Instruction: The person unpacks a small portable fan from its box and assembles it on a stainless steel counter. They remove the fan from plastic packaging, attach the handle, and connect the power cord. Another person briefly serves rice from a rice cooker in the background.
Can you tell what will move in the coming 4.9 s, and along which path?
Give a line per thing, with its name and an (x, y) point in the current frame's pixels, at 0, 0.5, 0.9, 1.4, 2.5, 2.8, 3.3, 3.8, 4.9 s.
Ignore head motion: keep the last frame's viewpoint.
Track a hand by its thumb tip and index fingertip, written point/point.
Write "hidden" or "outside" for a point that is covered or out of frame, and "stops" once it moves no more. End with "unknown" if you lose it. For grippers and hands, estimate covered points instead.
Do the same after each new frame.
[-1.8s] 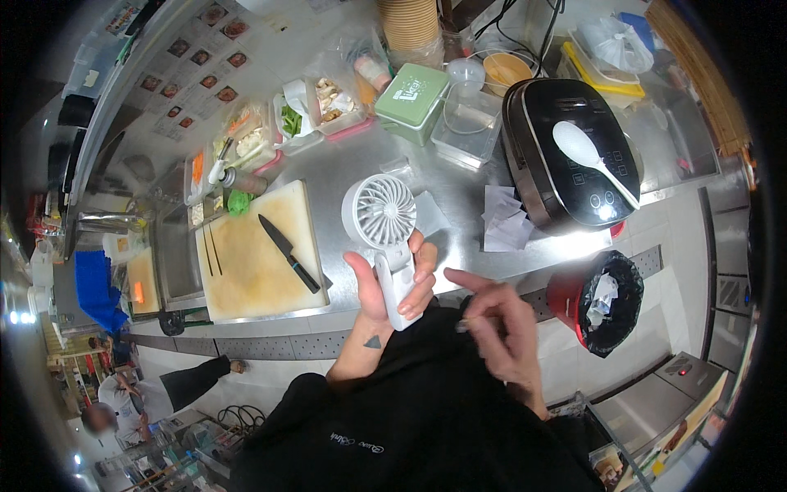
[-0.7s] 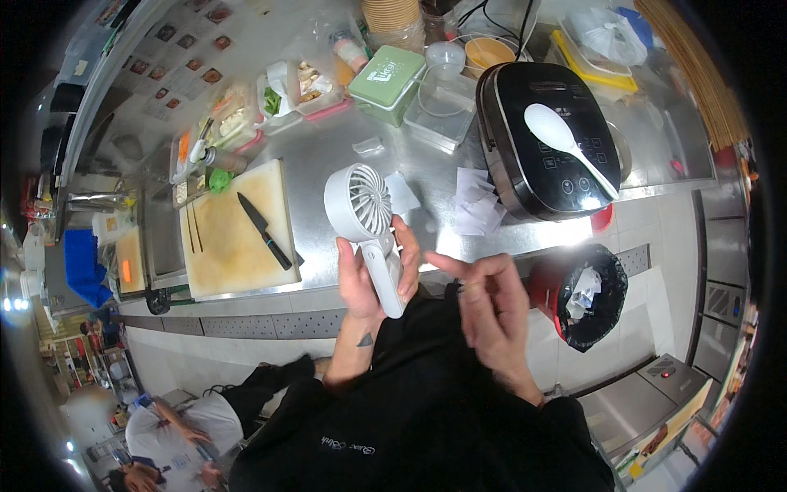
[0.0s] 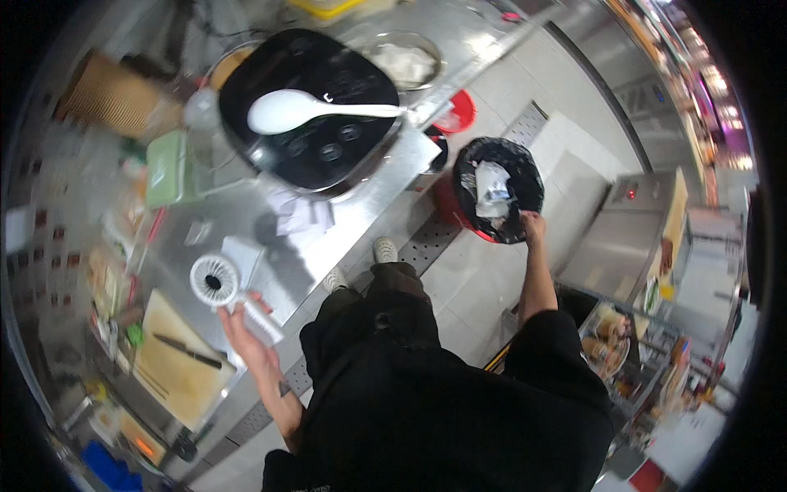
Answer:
white portable fan: (230, 294) (234, 308) (235, 304) (235, 316) (239, 314) (234, 309) (228, 282) (246, 268) (222, 284)
left hand: (238, 306)/(228, 290) (241, 319)/(228, 301) (247, 319)/(238, 307) (224, 336)/(237, 305) (251, 321)/(239, 306) (244, 315)/(236, 300) (235, 288)/(233, 282) (252, 275)/(249, 276) (190, 347)/(180, 334)
right hand: (517, 210)/(515, 212) (516, 195)/(522, 196) (530, 183)/(537, 190) (535, 171)/(540, 173) (524, 163)/(529, 167) (495, 172)/(497, 178) (377, 288)/(373, 282) (258, 277)/(257, 263) (190, 335)/(175, 324)

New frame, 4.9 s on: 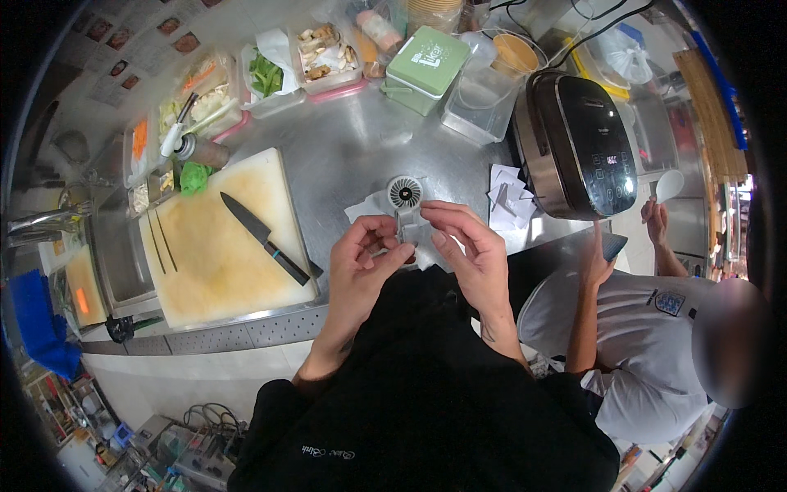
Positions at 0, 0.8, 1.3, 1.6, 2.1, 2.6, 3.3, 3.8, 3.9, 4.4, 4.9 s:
gray lanyard strap: (407, 231) (406, 237) (411, 241) (403, 236) (426, 221) (461, 222) (390, 221) (448, 226) (446, 220) (430, 216) (460, 198)
left hand: (409, 248)/(397, 225) (416, 254)/(396, 228) (411, 254)/(403, 228) (400, 247)/(402, 232) (425, 226)/(429, 219) (463, 233)/(462, 214) (374, 191)/(366, 174) (349, 267)/(359, 230) (337, 265)/(346, 230) (269, 225)/(267, 212) (415, 223)/(415, 193)
right hand: (434, 236)/(425, 211) (425, 242)/(427, 233) (429, 243)/(433, 233) (492, 208)/(495, 202) (546, 253)/(544, 253) (598, 256)/(597, 254) (438, 230)/(437, 238) (533, 189)/(529, 189) (537, 186)/(533, 187) (543, 188)/(544, 173) (492, 197)/(475, 182)

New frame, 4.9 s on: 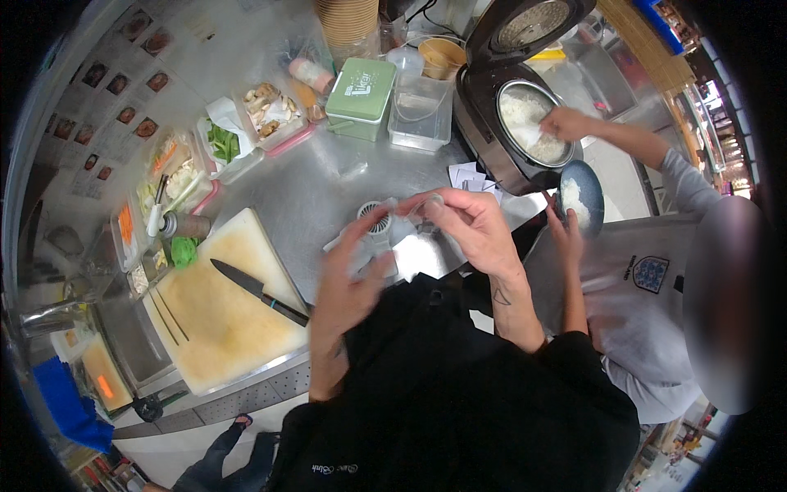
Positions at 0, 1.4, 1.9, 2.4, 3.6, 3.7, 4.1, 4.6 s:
gray lanyard strap: (407, 212) (403, 246) (369, 274) (406, 270) (413, 260) (414, 261) (418, 247) (421, 263)
left hand: (374, 245)/(368, 218) (296, 285)/(303, 276) (294, 296)/(296, 289) (388, 255)/(364, 248) (387, 262)/(362, 238) (388, 262)/(362, 238) (392, 257)/(363, 231) (396, 259)/(372, 237)
right hand: (433, 202)/(416, 193) (522, 179)/(509, 178) (444, 213)/(444, 219) (407, 233)/(404, 231) (406, 240)/(406, 220) (407, 240)/(407, 220) (408, 235)/(410, 216) (403, 238)/(404, 230)

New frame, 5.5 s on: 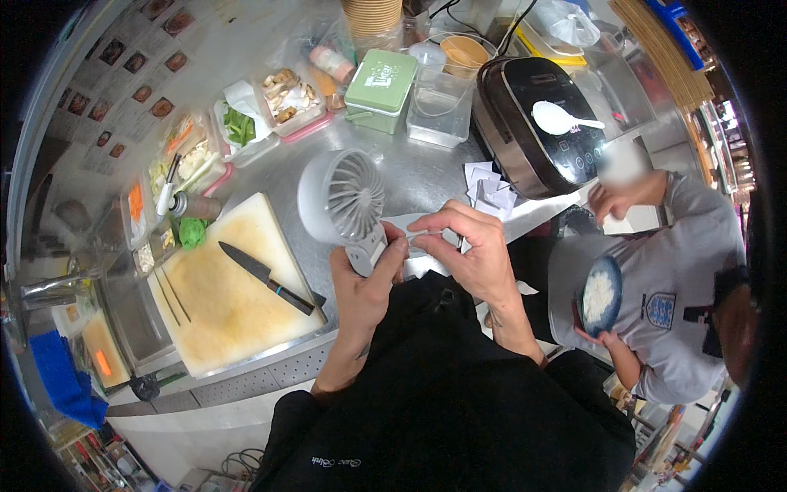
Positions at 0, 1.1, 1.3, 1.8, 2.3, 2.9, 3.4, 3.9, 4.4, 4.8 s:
white portable fan: (348, 215) (321, 179) (342, 178) (350, 175) (180, 181) (136, 216) (104, 324) (202, 223) (268, 203) (252, 207)
gray lanyard strap: (443, 240) (438, 243) (441, 247) (443, 247) (384, 196) (371, 192) (382, 246) (367, 224) (365, 233) (365, 239)
left hand: (401, 241)/(396, 234) (387, 204)/(378, 195) (395, 211)/(390, 201) (405, 212)/(399, 201) (246, 163)/(228, 161) (172, 197)/(162, 200) (165, 324)/(146, 306) (241, 235)/(232, 225) (316, 226)/(305, 214) (309, 237)/(297, 221)
right hand: (418, 240)/(420, 225) (418, 205)/(414, 208) (420, 208)/(416, 208) (433, 212)/(429, 204) (480, 219)/(472, 226) (515, 207)/(512, 205) (550, 180)/(546, 163) (464, 222)/(466, 221) (359, 212)/(347, 214) (336, 237)/(343, 244)

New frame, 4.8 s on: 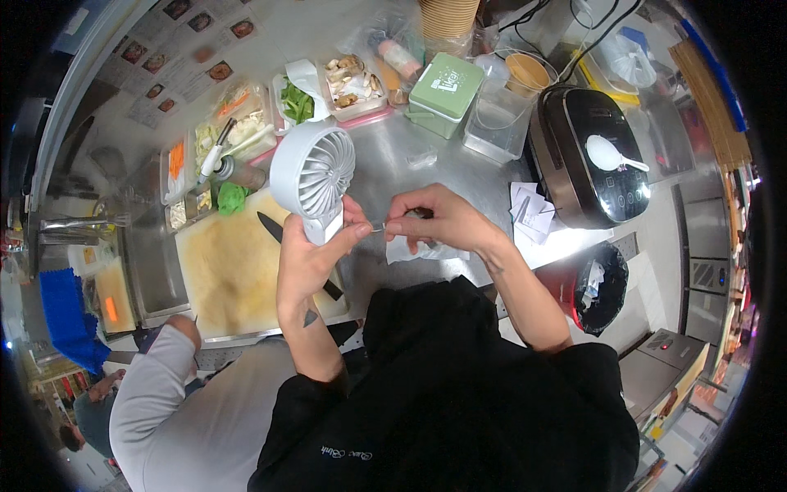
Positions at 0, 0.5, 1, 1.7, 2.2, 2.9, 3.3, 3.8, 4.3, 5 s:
white portable fan: (315, 184) (338, 192) (336, 200) (333, 208) (333, 207) (376, 188) (408, 197) (412, 200) (416, 198) (417, 194)
gray lanyard strap: (417, 236) (455, 239) (464, 239) (457, 231) (458, 229) (477, 235) (469, 248) (476, 252) stops
left hand: (364, 224)/(354, 206) (401, 230)/(386, 211) (403, 233)/(389, 214) (401, 223)/(370, 188) (395, 222)/(373, 192) (423, 226)/(412, 215) (431, 246)/(405, 215) (434, 253)/(406, 213) (434, 254)/(413, 211) (419, 242)/(409, 204)
right hand: (391, 229)/(394, 238) (432, 237)/(430, 228) (427, 236)/(427, 226) (430, 228)/(432, 220) (433, 226)/(437, 219) (450, 226)/(452, 219) (438, 237)/(443, 230) (445, 245)/(450, 234) (444, 237)/(450, 229) (439, 235)/(448, 225)

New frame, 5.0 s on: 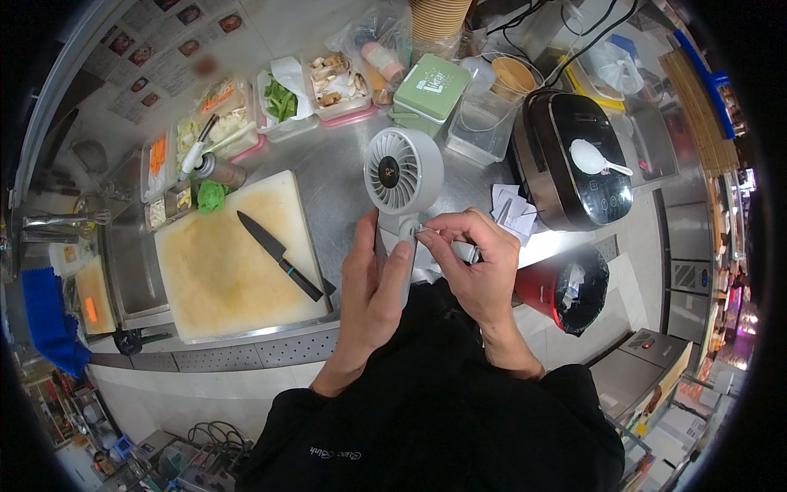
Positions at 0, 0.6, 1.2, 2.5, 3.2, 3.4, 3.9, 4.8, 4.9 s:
white portable fan: (402, 194) (404, 194) (396, 196) (409, 196) (387, 225) (391, 219) (400, 215) stops
gray lanyard strap: (462, 252) (459, 253) (443, 254) (420, 254) (409, 269) (411, 264) (408, 253) (421, 235) (428, 236)
left hand: (403, 242)/(393, 204) (403, 244)/(386, 204) (400, 244)/(390, 204) (402, 227)/(397, 211) (387, 247)/(375, 227) (392, 246)/(390, 227) (397, 233)/(395, 233) (400, 224)/(395, 222) (403, 226)/(398, 222)
right hand: (423, 236)/(433, 226) (424, 242)/(426, 228) (420, 244)/(425, 220) (423, 214)/(424, 209) (402, 236)/(402, 236) (402, 233)/(402, 229) (406, 225)/(406, 224) (440, 245)/(447, 239) (448, 244)/(455, 239)

